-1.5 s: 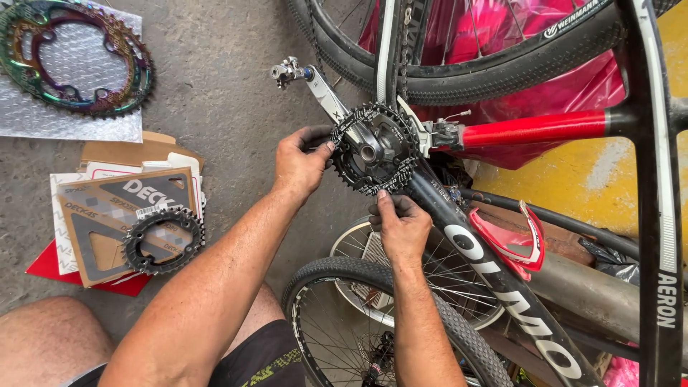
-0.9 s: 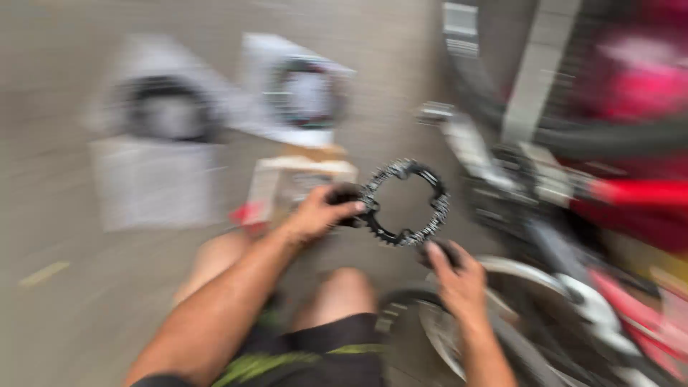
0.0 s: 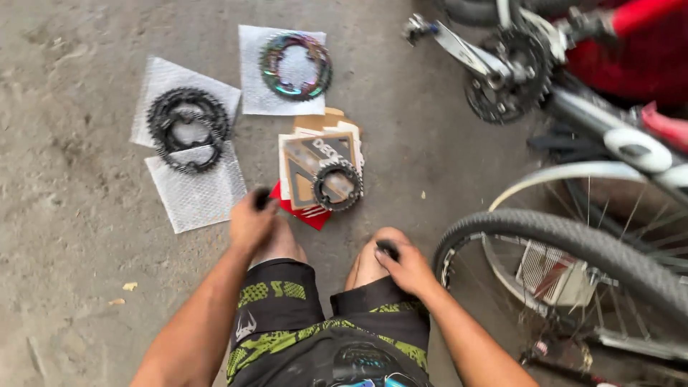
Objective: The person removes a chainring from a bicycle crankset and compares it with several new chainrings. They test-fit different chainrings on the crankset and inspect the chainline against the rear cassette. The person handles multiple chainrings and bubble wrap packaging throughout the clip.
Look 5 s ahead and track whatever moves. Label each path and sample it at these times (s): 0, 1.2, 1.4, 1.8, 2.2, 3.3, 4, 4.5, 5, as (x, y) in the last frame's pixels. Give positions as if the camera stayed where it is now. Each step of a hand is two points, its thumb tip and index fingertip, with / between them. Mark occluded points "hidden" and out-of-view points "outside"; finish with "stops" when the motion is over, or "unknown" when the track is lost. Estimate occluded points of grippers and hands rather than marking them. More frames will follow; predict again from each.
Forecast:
small black chainring: (338, 186) (295, 160) (298, 164) (301, 163) (298, 165) (387, 190) (408, 196) (380, 186) (389, 195)
black toothed chainring: hidden (309, 170) (309, 170) (308, 172) (321, 176) (373, 199) (398, 204) (368, 193) (380, 202)
grey and brown Deckas packages: (319, 169) (313, 160) (310, 164) (308, 164) (319, 168) (379, 189) (405, 195) (378, 185) (389, 193)
black chainring with four bolt tabs: hidden hidden hidden hidden hidden (329, 165) (305, 166) (268, 180) (284, 173)
white package with red print: (283, 139) (283, 139) (283, 139) (283, 139) (283, 139) (283, 139) (283, 139) (283, 139) (300, 173)
left hand: (276, 202)/(265, 192) (286, 174)/(267, 159) (285, 180)/(264, 169) (287, 180)/(258, 160) (280, 176)/(261, 166) (308, 177)/(290, 160) (296, 172)/(276, 157) (245, 180)/(232, 171) (275, 172)/(258, 168)
right hand: (374, 254)/(379, 246) (343, 168)/(355, 158) (341, 166)/(352, 161) (328, 167)/(348, 155) (326, 172)/(344, 164) (385, 195)/(387, 192) (413, 207)/(414, 203) (387, 194)/(388, 192) (397, 201)/(401, 199)

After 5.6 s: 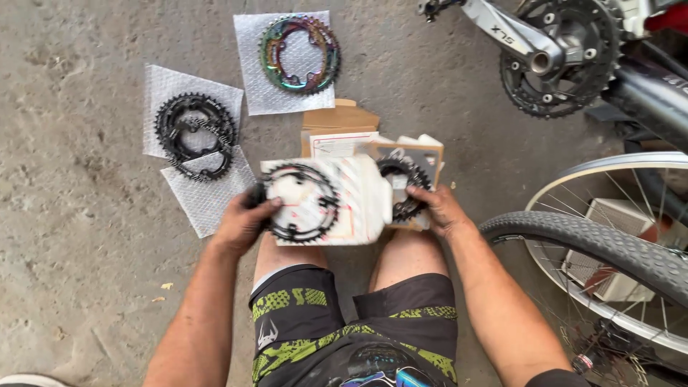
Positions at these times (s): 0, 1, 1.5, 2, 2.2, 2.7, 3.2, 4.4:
grey and brown Deckas packages: (409, 178) (384, 143) (382, 112) stops
black chainring with four bolt tabs: (300, 202) (353, 185) (318, 166) (434, 204) (445, 208) (415, 217) (350, 219) (352, 135)
white package with red print: (323, 201) (357, 181) (326, 166) (434, 199) (446, 205) (413, 214) (342, 222) (364, 125)
brown cardboard packages: (340, 129) (340, 129) (340, 129) (422, 161) (420, 179) (390, 180) (352, 170) (376, 78)
red package: (336, 203) (336, 203) (336, 203) (336, 203) (324, 184) (348, 189) (315, 174) (327, 93)
left hand: (284, 200)/(276, 191) (307, 152)/(291, 154) (321, 169)/(296, 167) (398, 196)/(383, 182) (320, 188)/(295, 167) (349, 196)/(340, 185) (265, 215)/(260, 209) (193, 176)/(187, 161)
right hand: (409, 189)/(411, 187) (371, 181)/(381, 173) (344, 162)/(370, 150) (450, 205)/(451, 179) (468, 212)/(457, 193) (438, 219)/(431, 194) (375, 216)/(380, 200) (436, 105)/(441, 94)

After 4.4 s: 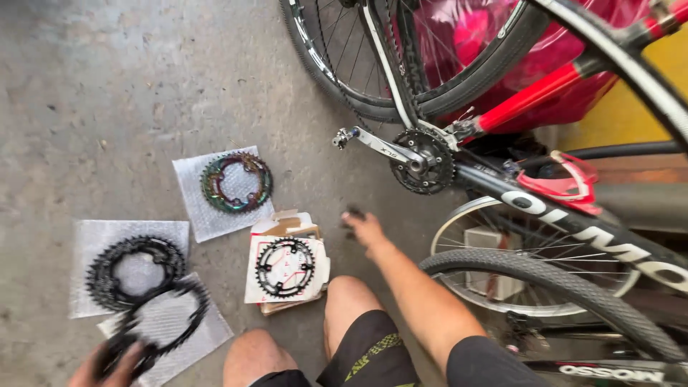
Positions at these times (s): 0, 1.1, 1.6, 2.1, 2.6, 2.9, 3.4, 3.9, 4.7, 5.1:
black chainring with white pattern: (163, 319) hidden hidden hidden (349, 93) (351, 86) (353, 71) (343, 56) (336, 28) (322, 21)
left hand: (149, 342)/(139, 328) (327, 69)/(338, 69) unknown
right hand: (346, 217)/(347, 208) (344, 118)/(339, 122) (342, 111)/(341, 112) (340, 117)/(346, 117) (342, 117)/(348, 119) (337, 113)/(346, 109) (317, 152)/(322, 165) (314, 150)/(322, 160) (327, 156)/(330, 161) (351, 154)/(354, 159)

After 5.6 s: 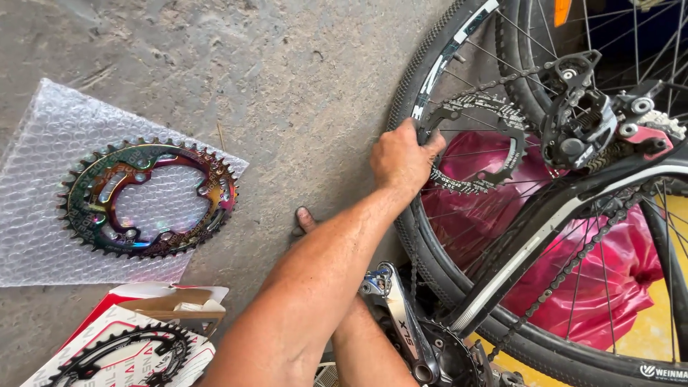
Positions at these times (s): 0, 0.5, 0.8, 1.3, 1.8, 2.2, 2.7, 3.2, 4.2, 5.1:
black chainring with white pattern: (473, 143) (471, 135) (449, 130) (436, 146) (444, 151) (448, 136) (447, 133) (438, 159) (418, 161) (465, 305)
left hand: (435, 134)/(418, 131) (434, 134)/(417, 136) (422, 138)/(407, 139) (403, 141)/(389, 138) (414, 143)/(399, 138) (408, 138)/(395, 139) (408, 141)/(399, 142) (422, 147)/(408, 135) (421, 176)/(477, 142) (580, 347)/(648, 363)
right hand: (343, 243)/(341, 249) (344, 244)/(342, 252) (341, 243)/(340, 251) (338, 244)/(338, 254) (337, 244)/(338, 255) (338, 244)/(339, 255) (332, 241)/(334, 254) (288, 214)/(287, 229) (291, 217)/(284, 234) (273, 211)/(262, 220)

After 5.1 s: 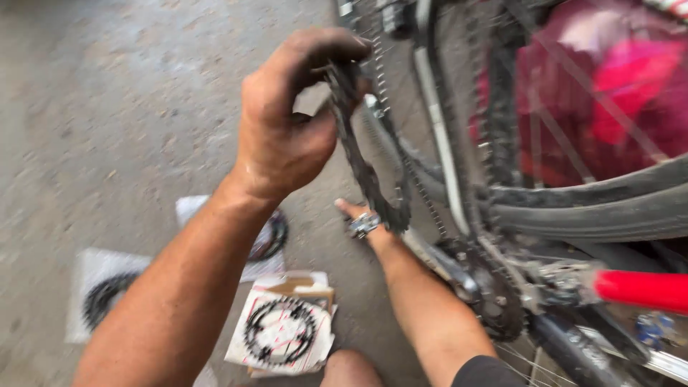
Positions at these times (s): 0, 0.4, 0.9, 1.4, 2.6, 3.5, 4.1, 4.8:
black chainring with white pattern: (368, 151) (84, 216) (100, 370) (117, 343) stops
black chainring with four bolt tabs: (281, 332) (281, 332) (281, 332) (259, 352) (269, 340) stops
white package with red print: (281, 332) (281, 332) (281, 332) (265, 348) stops
large rainbow chainrings: (271, 234) (271, 234) (271, 234) (271, 234) (202, 313) (189, 301) outside outside
small green iridescent chainring: hidden hidden hidden hidden hidden (227, 257) outside outside
bubble wrap bag: (253, 247) (253, 247) (253, 247) (253, 247) (253, 247) (253, 247) (285, 269) (331, 272)
left hand: (364, 91)/(352, 44) (76, 300)/(32, 292) outside (241, 354)/(221, 336) (213, 247)/(182, 245) (208, 260)/(196, 254) outside outside
right hand: (338, 208)/(346, 221) (309, 207)/(320, 220) (318, 311)/(341, 303) (296, 322)/(326, 298) (290, 291)/(315, 261) (255, 231)/(261, 221) (280, 287)/(292, 264) (274, 316)/(289, 304)

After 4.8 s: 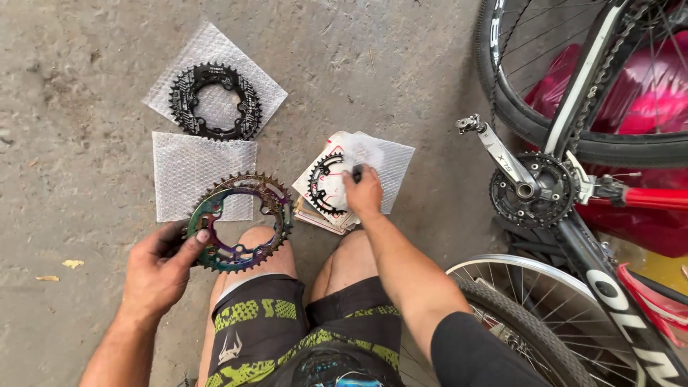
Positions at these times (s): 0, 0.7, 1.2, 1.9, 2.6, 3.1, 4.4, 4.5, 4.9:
large rainbow chainrings: (244, 220) (303, 217) (373, 236) (519, 371) outside (401, 327) (341, 188) (350, 192) (329, 195)
small green iridescent chainring: (234, 229) (286, 222) (332, 228) (472, 335) outside outside (408, 233) (299, 232) (106, 342)
bubble wrap bag: (371, 177) (343, 193) (389, 207) (479, 275) outside (388, 293) (344, 188) (357, 195) (337, 197)
left hand: (206, 232)/(200, 228) (271, 223)/(264, 210) (333, 226)/(323, 207) (469, 346)/(469, 313) outside outside (403, 231)/(397, 211) (290, 233)/(281, 218) (60, 361)/(66, 351)
right hand: (339, 174)/(352, 172) (341, 201)/(342, 196) (377, 220)/(381, 219) (487, 343)/(480, 319) outside (437, 331)/(433, 303) (367, 213)/(372, 204) (351, 220)/(353, 209) (239, 205)/(261, 186)

